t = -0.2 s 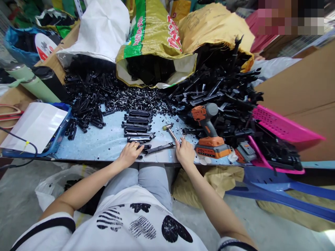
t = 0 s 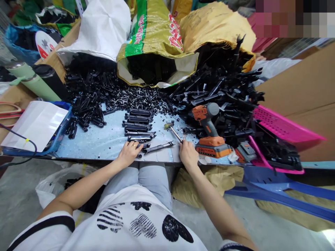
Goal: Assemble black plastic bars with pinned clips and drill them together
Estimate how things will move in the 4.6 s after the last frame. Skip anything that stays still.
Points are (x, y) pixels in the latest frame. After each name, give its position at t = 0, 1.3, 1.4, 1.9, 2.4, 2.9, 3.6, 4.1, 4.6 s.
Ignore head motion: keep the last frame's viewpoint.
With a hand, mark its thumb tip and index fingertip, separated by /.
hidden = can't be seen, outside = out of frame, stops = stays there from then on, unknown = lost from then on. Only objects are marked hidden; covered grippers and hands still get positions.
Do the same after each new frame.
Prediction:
orange and grey cordless drill: (210, 128) (210, 128) (210, 128) (210, 128) (210, 128) (208, 128) (175, 102) (148, 92) hidden
black plastic bar assembly: (146, 148) (151, 179) (157, 196) (155, 154) (141, 150) (133, 150) (121, 148) stops
black plastic bar assembly: (139, 139) (139, 139) (139, 139) (139, 139) (140, 145) (135, 145) (132, 145) hidden hidden
black plastic bar assembly: (139, 119) (139, 119) (139, 119) (139, 119) (139, 119) (139, 119) (131, 125) hidden hidden
left hand: (136, 149)/(142, 145) (143, 169)/(139, 171) (144, 185)/(147, 189) (152, 164)/(151, 148) (151, 151)/(143, 135) (145, 151)/(140, 135) (157, 123)/(147, 114) stops
right hand: (181, 144)/(183, 143) (170, 194)/(175, 176) (180, 220)/(175, 190) (177, 138)/(181, 131) (196, 118)/(198, 119) (194, 121)/(198, 121) (160, 108)/(163, 105) (138, 102)/(141, 100) unknown

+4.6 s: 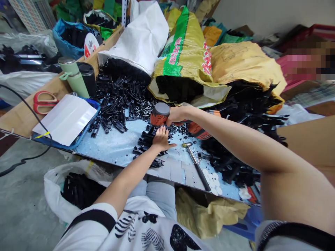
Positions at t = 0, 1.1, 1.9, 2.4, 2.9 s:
orange and grey cordless drill: hidden (174, 130) (173, 130) (172, 133) (166, 142)
left hand: (177, 144)/(167, 129) (172, 160)/(163, 142) stops

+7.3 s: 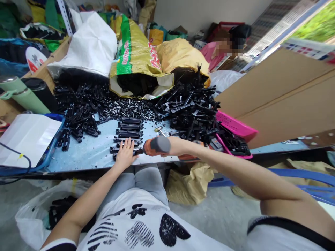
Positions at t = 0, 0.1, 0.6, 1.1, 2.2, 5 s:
orange and grey cordless drill: hidden (182, 146) (194, 134) stops
black plastic bar assembly: (130, 127) (130, 127) (130, 127) (130, 127) (129, 136) hidden
black plastic bar assembly: (131, 121) (131, 121) (131, 121) (131, 121) (131, 132) hidden
left hand: (138, 155)/(135, 141) (139, 155)/(138, 144) (141, 154)/(140, 150) (139, 154)/(136, 151) (126, 151)/(131, 155) (125, 167)/(122, 158)

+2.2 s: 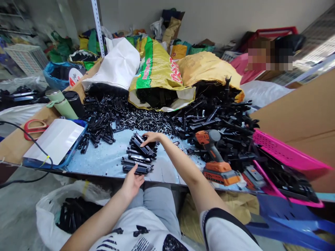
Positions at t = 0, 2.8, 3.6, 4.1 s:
left hand: (136, 164)/(140, 168) (131, 181)/(130, 170) (104, 122)/(101, 122) (119, 126)/(117, 128)

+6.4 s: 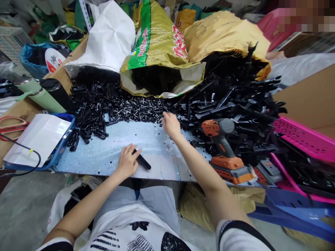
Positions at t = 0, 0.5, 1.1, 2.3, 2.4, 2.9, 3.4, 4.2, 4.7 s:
black plastic channel bar: (142, 162) (139, 158) (132, 158) (131, 158) (132, 159) (144, 153) stops
short black plastic clip: (134, 153) (137, 169) hidden hidden hidden (139, 161) stops
forked black plastic bar: hidden hidden (164, 162) (157, 163) (158, 162) (165, 157) stops
left hand: (136, 159)/(141, 150) (139, 159)/(146, 154) (140, 161)/(142, 156) (148, 169)/(144, 159) (150, 169)/(147, 157) (133, 119)/(136, 118) (137, 124)/(138, 121) (130, 148)/(130, 149) (131, 151)/(130, 146)
right hand: (162, 120)/(162, 115) (184, 93)/(183, 97) (159, 166)/(163, 161) (152, 166)/(154, 163) (154, 165)/(156, 162) (163, 127)/(163, 123) (164, 128)/(165, 124) (155, 150)/(157, 150) (156, 158)/(154, 153)

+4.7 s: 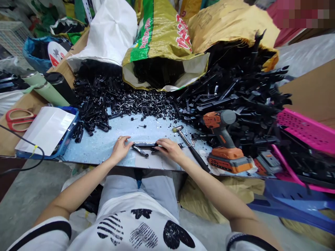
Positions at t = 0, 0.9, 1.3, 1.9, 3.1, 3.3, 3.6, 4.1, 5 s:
black plastic channel bar: (144, 145) (163, 187) (143, 128) (141, 123) stops
short black plastic clip: (140, 151) (155, 189) hidden hidden hidden hidden hidden hidden hidden
forked black plastic bar: (165, 148) (172, 192) hidden hidden hidden hidden hidden hidden hidden
black plastic channel bar: hidden hidden (165, 72) (153, 98) (157, 139) (154, 137) (144, 137) (142, 150) (135, 151)
short black plastic clip: hidden hidden hidden hidden (148, 141) (148, 136) (141, 134) hidden hidden
left hand: (133, 142)/(132, 138) (146, 194)/(160, 171) (154, 136)/(148, 127) (107, 98)/(102, 98) (147, 143)/(150, 135) (146, 141)/(148, 131) (139, 139)/(140, 130) (142, 149)/(150, 145) (152, 162)/(150, 149)
right hand: (157, 149)/(156, 144) (151, 161)/(146, 152) (162, 84)/(166, 80) (157, 109)/(159, 101) (154, 143)/(151, 131) (152, 141)/(149, 128) (143, 140)/(142, 128) (176, 109)/(180, 104) (159, 158)/(160, 155)

